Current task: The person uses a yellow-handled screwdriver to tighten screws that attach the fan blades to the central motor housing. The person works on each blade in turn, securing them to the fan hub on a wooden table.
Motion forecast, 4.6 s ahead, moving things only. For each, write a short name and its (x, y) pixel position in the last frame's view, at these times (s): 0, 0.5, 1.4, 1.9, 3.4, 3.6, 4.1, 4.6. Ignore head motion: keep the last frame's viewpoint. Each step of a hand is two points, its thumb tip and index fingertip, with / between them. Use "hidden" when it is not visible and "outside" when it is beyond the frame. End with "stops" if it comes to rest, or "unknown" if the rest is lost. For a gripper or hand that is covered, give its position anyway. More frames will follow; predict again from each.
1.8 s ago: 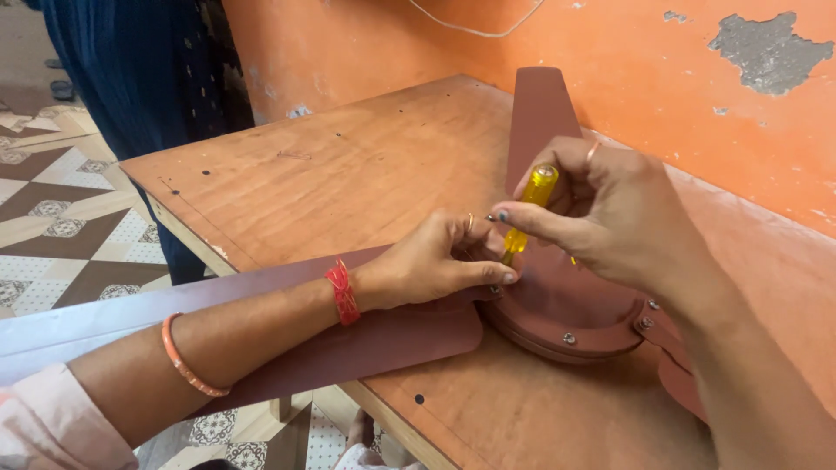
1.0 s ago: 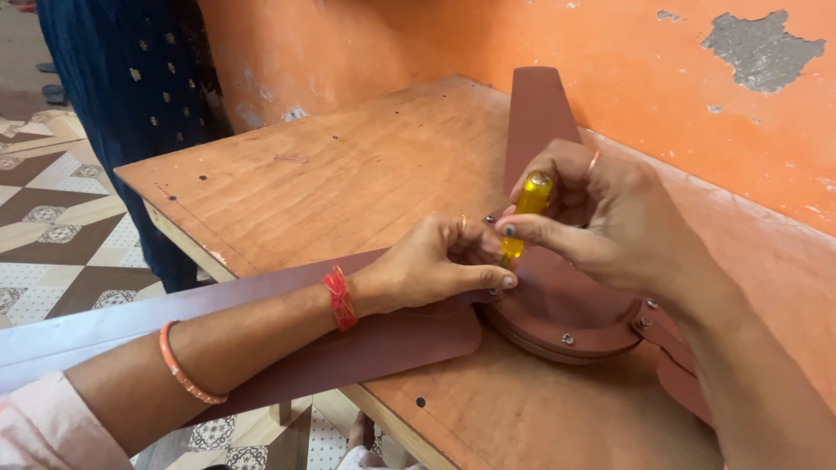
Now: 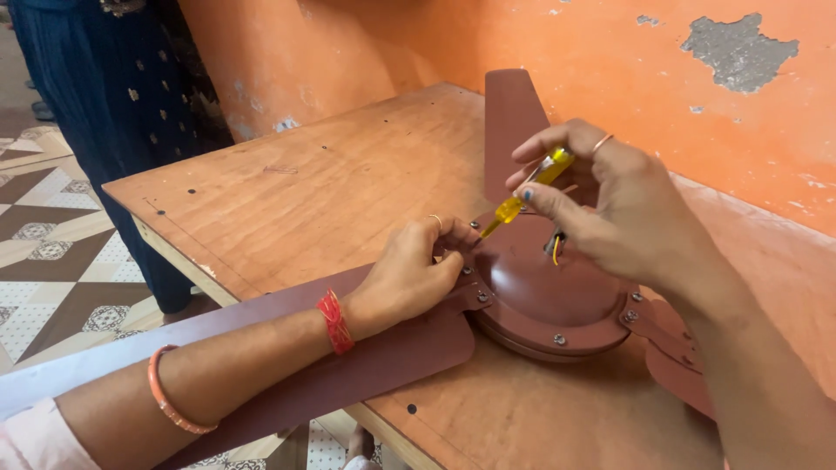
yellow-handled screwdriver: (517, 201) (506, 214) (493, 210) (491, 210) (489, 203) (493, 206) (490, 209) (477, 203)
left hand: (451, 254)/(470, 242) (464, 253)/(474, 246) (474, 248)/(492, 246) (473, 250)/(489, 248) (472, 251)/(486, 245) (473, 251)/(485, 240) (474, 253)/(477, 244) (470, 249)/(487, 241)
right hand: (533, 191)/(526, 161) (509, 205)/(513, 179) (484, 202)/(486, 150) (482, 188)/(509, 185) (479, 193)/(503, 185) (463, 191)/(508, 199) (476, 209)/(494, 188) (471, 208)/(473, 163)

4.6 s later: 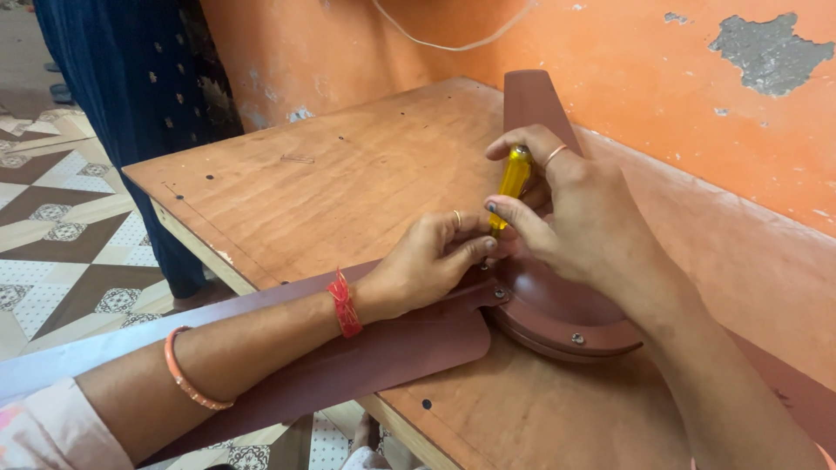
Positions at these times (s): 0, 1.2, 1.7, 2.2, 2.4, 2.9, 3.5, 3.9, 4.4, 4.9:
yellow-handled screwdriver: (506, 200) (514, 206) (517, 211) (509, 215) (510, 211) (512, 202) (506, 201) (520, 200) (517, 198) (523, 208)
left hand: (494, 246)/(510, 239) (498, 250)/(503, 243) (502, 254)/(497, 240) (510, 258)/(490, 246) (503, 250)/(511, 241) (503, 251)/(509, 246) (497, 242)/(517, 235) (496, 242)/(508, 235) (499, 243)/(502, 232) (506, 251)/(497, 243)
right hand: (498, 205)/(503, 159) (501, 189)/(533, 189) (511, 201)/(521, 202) (504, 213)/(497, 170) (514, 216)/(492, 148) (518, 195)/(540, 179) (503, 191)/(515, 188) (520, 189)/(523, 138) (514, 187)/(532, 177) (502, 187)/(525, 178)

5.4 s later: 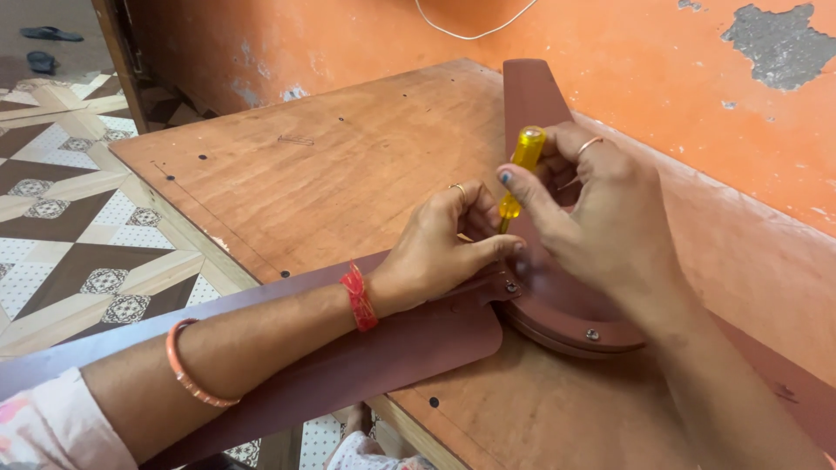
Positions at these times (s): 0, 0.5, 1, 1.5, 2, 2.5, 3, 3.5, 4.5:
yellow-handled screwdriver: (516, 187) (528, 196) (535, 187) (553, 210) (529, 198) (533, 187) (530, 189) (547, 197) (538, 193)
left hand: (514, 243)/(495, 226) (509, 240)/(501, 229) (506, 230)/(524, 219) (515, 245)/(508, 231) (512, 236)/(507, 231) (510, 235)/(518, 221) (514, 237)/(512, 223) stops
right hand: (512, 171)/(525, 157) (532, 173)/(545, 147) (571, 155)/(550, 123) (529, 167)/(556, 129) (508, 178)/(545, 171) (540, 185)/(542, 111) (532, 170)/(550, 134) (539, 156)/(550, 123) (530, 166)/(560, 143)

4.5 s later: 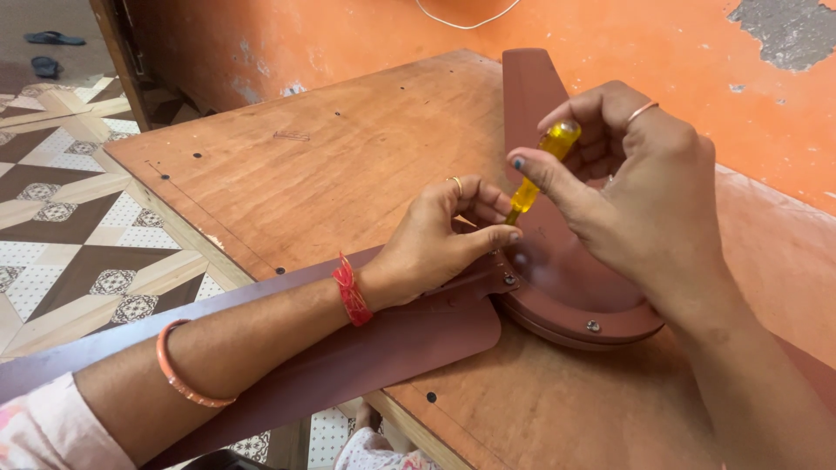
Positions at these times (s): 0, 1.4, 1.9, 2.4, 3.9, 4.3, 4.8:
left hand: (515, 233)/(505, 215) (512, 229)/(502, 215) (508, 230)/(510, 214) (509, 228)/(516, 215) (511, 235)/(507, 220) (504, 222)/(521, 215) (502, 220)/(519, 211)
right hand: (524, 155)/(555, 131) (506, 164)/(559, 161) (532, 148)/(550, 118) (543, 169)/(535, 133) (518, 169)/(555, 169) (535, 164)/(529, 131) (537, 167)/(530, 111)

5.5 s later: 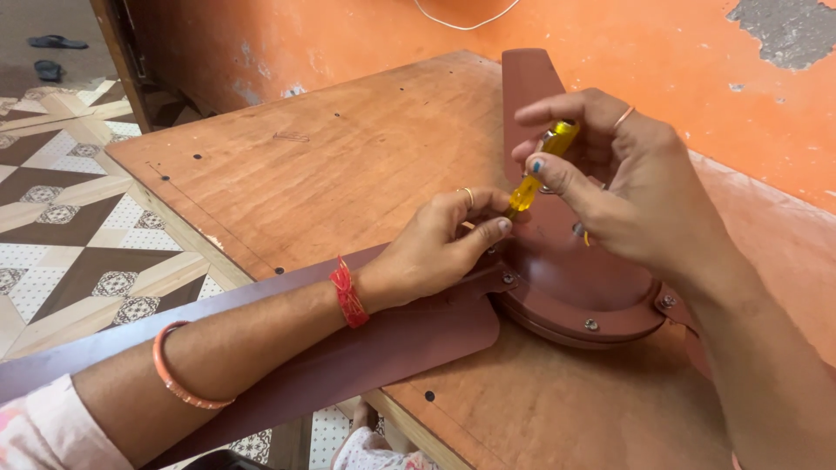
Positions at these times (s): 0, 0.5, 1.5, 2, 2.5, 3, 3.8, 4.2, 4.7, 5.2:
yellow-handled screwdriver: (534, 180) (528, 177) (522, 175) (524, 174) (520, 176) (522, 176) (524, 173) (526, 176) (512, 179) (522, 181)
right hand: (535, 162)/(528, 122) (527, 164)/(511, 103) (508, 159)/(540, 144) (527, 158)/(522, 124) (503, 159)/(532, 145) (521, 170)/(508, 126) (528, 165)/(528, 104) (522, 153)/(530, 125) (491, 154)/(542, 166) (522, 165)/(504, 124)

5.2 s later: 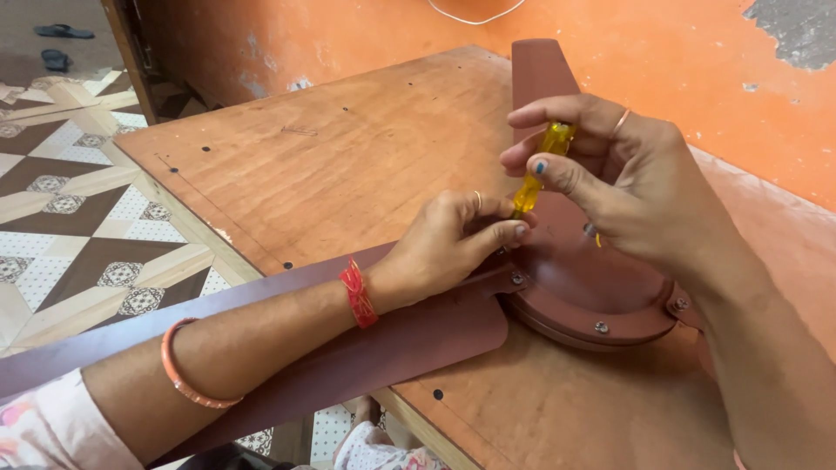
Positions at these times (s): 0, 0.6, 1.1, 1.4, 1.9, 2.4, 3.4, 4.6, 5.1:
yellow-handled screwdriver: (536, 180) (546, 182) (536, 177) (532, 176) (537, 175) (719, 169) (739, 225) (800, 203) (755, 225)
brown three-blade ceiling fan: (590, 268) (590, 268) (590, 268) (590, 268) (590, 268) (590, 268) (590, 268) (608, 272) (622, 257)
left hand: (518, 229)/(526, 224) (515, 227)/(525, 223) (515, 227)/(527, 224) (517, 227)/(525, 221) (515, 232)/(520, 227) (513, 243)/(513, 242) (517, 242)/(521, 239) (391, 341)/(430, 307) (581, 309)/(597, 279)
right hand: (536, 163)/(518, 122) (526, 141)/(573, 146) (550, 151)/(534, 122) (534, 147)/(535, 122) (546, 139)/(543, 124) (779, 116)/(751, 43) (756, 196)/(734, 167) outside/(821, 108) (748, 198)/(766, 181)

